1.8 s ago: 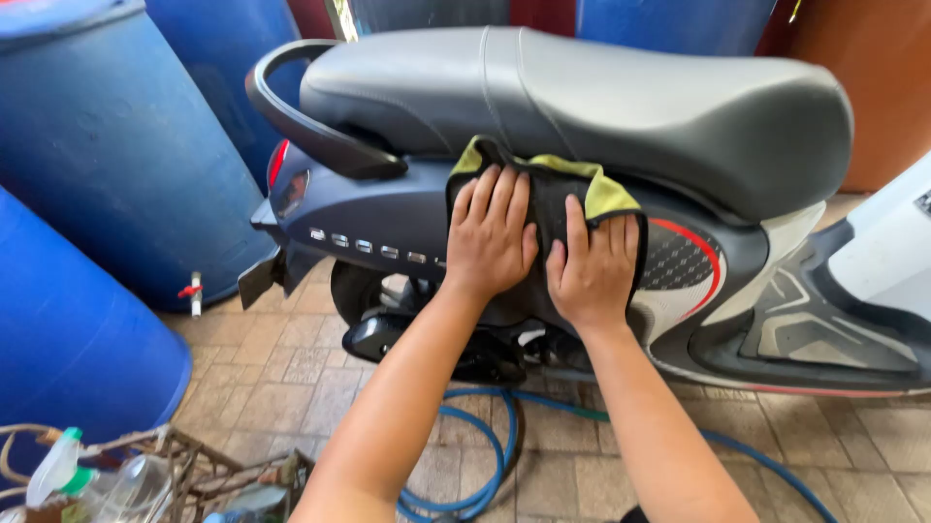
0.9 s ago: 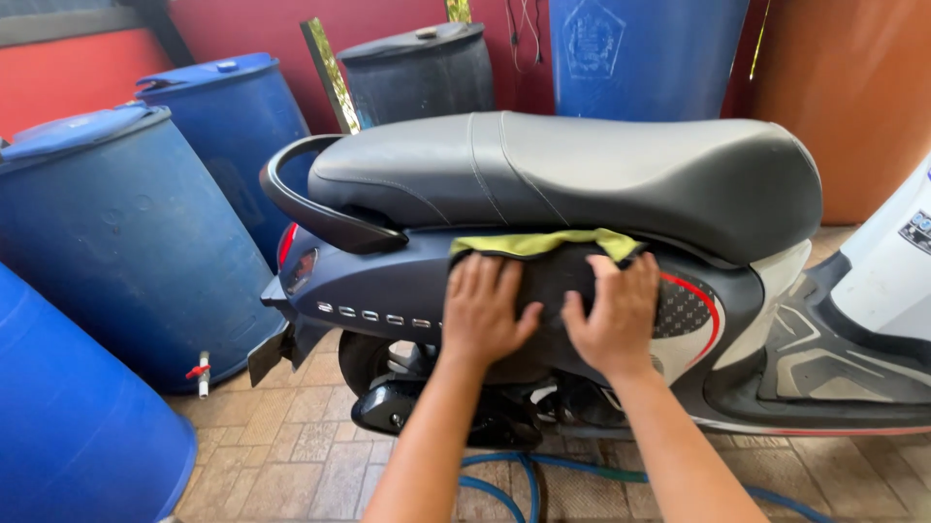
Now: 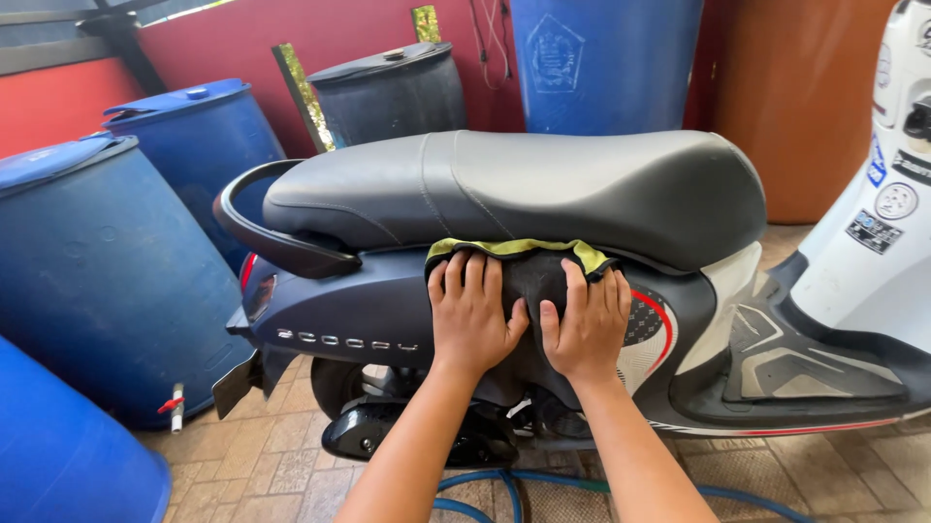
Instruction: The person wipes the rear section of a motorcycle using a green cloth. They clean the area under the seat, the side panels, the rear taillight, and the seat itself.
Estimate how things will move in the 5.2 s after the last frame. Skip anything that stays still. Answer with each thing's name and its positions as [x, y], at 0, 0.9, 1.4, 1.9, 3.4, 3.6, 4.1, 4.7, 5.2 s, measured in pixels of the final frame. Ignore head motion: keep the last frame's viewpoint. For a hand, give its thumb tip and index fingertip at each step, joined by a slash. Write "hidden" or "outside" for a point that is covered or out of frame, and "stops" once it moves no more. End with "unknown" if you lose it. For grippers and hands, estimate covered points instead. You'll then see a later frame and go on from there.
green and dark gray cloth: [527, 308] [611, 311] [539, 307] [517, 302] [631, 329] [630, 323] [632, 306] [661, 333] [660, 330]
left hand: [522, 303]/[496, 257] [603, 318]/[600, 263] [525, 306]/[509, 255] [509, 304]/[490, 253] [580, 297]/[577, 240] stops
right hand: [545, 306]/[567, 262] [645, 299]/[657, 276] [566, 291]/[584, 256] [533, 292]/[537, 264] [621, 300]/[652, 263] [620, 310]/[633, 270] [582, 296]/[598, 259] [668, 290]/[691, 274] [672, 285]/[684, 273]

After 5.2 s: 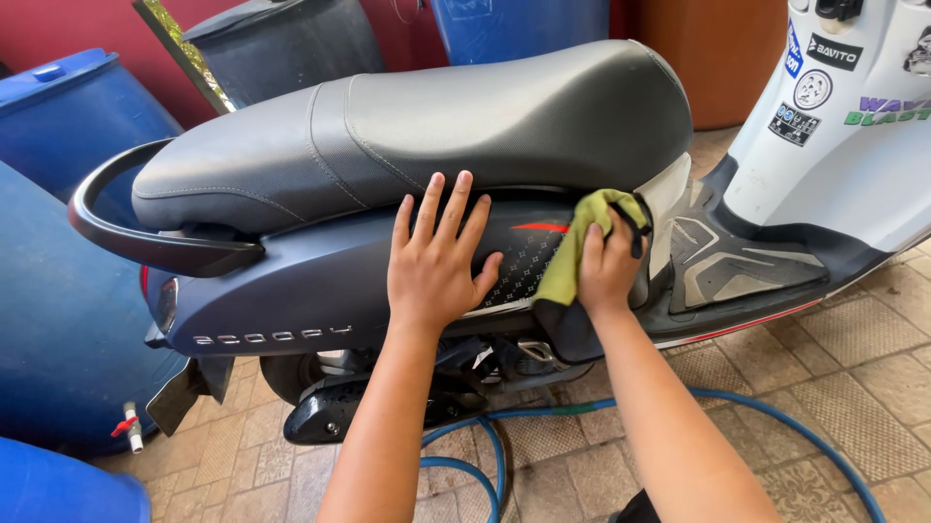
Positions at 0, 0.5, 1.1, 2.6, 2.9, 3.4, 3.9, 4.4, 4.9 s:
green and dark gray cloth: [591, 269] [575, 255] [574, 256] [575, 248] [559, 261] [517, 268] [488, 267] [436, 268] [362, 291]
left hand: [501, 251]/[487, 198] [504, 249]/[486, 196] [503, 248]/[485, 196] [498, 249]/[483, 198] [492, 243]/[483, 201] [379, 249]/[365, 215] [357, 258]/[332, 216] [312, 307]/[246, 280] [240, 316]/[173, 305]
right hand: [595, 222]/[607, 207] [536, 247]/[547, 212] [531, 259]/[549, 221] [519, 261]/[538, 231] [507, 280]/[525, 253] [454, 296]/[482, 270] [428, 308]/[433, 277] [373, 319]/[382, 275] [332, 343]/[317, 309]

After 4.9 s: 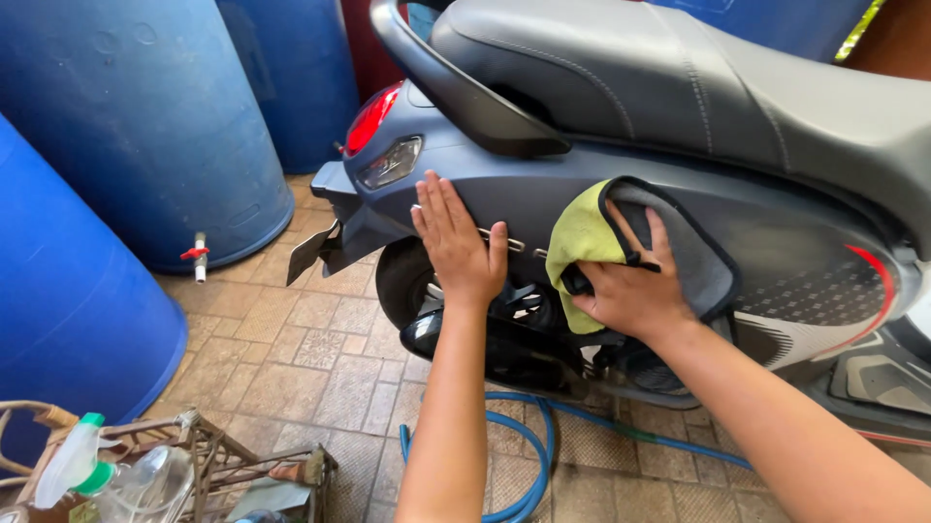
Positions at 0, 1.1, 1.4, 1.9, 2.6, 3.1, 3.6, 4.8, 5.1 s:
green and dark gray cloth: [640, 254] [540, 226] [521, 211] [554, 241] [539, 227] [574, 256] [564, 247] [544, 241] [466, 179]
left hand: [506, 222]/[446, 181] [461, 220]/[419, 184] [448, 217]/[413, 181] [445, 219]/[407, 186] [445, 220]/[409, 186] [444, 220]/[402, 188] [441, 221]/[399, 189] [436, 220]/[396, 192] [451, 227]/[391, 197]
right hand: [571, 292]/[573, 250] [495, 257]/[491, 220] [466, 227]/[469, 169] [510, 267]/[519, 203] [494, 265]/[488, 175] [512, 276]/[540, 210] [526, 280]/[501, 227] [480, 271]/[481, 215] [418, 194]/[405, 155]

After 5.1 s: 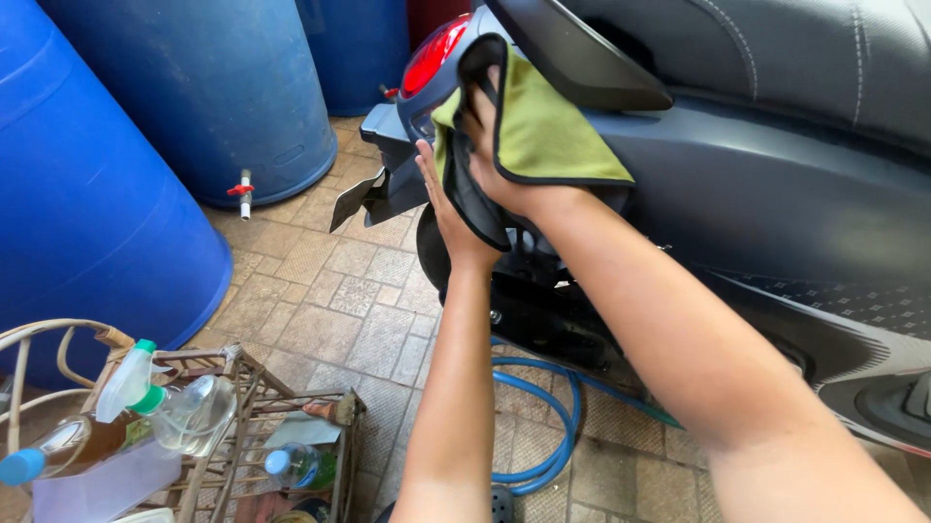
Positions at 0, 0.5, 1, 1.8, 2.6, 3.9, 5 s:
green and dark gray cloth: [521, 134] [570, 192] [545, 152] [607, 179] [585, 226] [546, 158] [572, 202]
left hand: [498, 188]/[436, 150] [462, 178]/[439, 147] [490, 168]/[446, 131] [462, 170]/[428, 132] [454, 173]/[422, 137] [445, 187]/[425, 133] [457, 175]/[431, 137]
right hand: [466, 149]/[454, 103] [501, 184]/[505, 116] [499, 169]/[491, 106] [545, 197]/[548, 113] [542, 240]/[532, 181] [502, 179]/[491, 114] [527, 208]/[507, 160]

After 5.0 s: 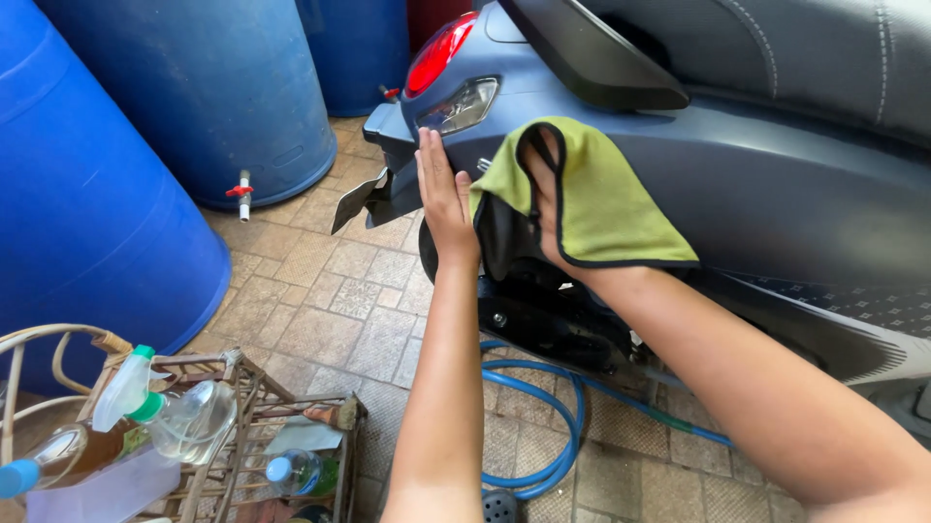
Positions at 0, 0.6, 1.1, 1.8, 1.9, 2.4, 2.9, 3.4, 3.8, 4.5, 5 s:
green and dark gray cloth: [579, 200] [570, 194] [523, 120] [516, 133] [509, 128] [569, 191] [579, 176] [726, 210] [866, 268] outside outside
left hand: [460, 171]/[434, 132] [459, 171]/[434, 128] [452, 172]/[436, 129] [457, 166]/[425, 124] [457, 166]/[429, 123] [454, 171]/[430, 129] [472, 177]/[458, 124] [589, 194]/[550, 129] [704, 251]/[727, 181] outside outside
right hand: [532, 207]/[512, 156] [523, 210]/[512, 154] [457, 137]/[439, 82] [476, 159]/[453, 104] [470, 157]/[445, 101] [515, 175]/[490, 117] [534, 185]/[520, 123] [641, 194]/[706, 118] [812, 234]/[906, 181] outside outside

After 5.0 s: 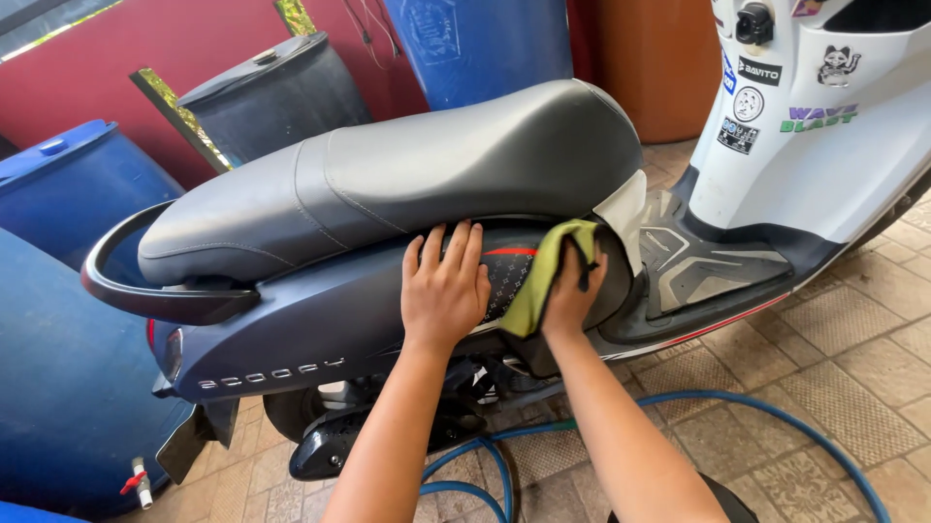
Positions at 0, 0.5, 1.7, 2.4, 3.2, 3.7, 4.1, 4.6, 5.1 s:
green and dark gray cloth: [564, 288] [555, 283] [543, 281] [533, 292] [551, 289] [468, 287] [434, 278] [431, 281] [404, 214]
left hand: [479, 264]/[479, 225] [462, 268]/[447, 231] [458, 270]/[443, 233] [479, 289]/[475, 233] [417, 272]/[388, 224] [345, 261]/[307, 215] [337, 264]/[302, 215] [339, 266]/[307, 216] [311, 233]/[277, 196]
right hand: [560, 261]/[573, 239] [539, 260]/[552, 241] [505, 283]/[519, 248] [520, 269]/[534, 243] [547, 260]/[549, 254] [409, 294]/[403, 268] [380, 288]/[373, 241] [376, 308]/[394, 290] [325, 197]/[368, 191]

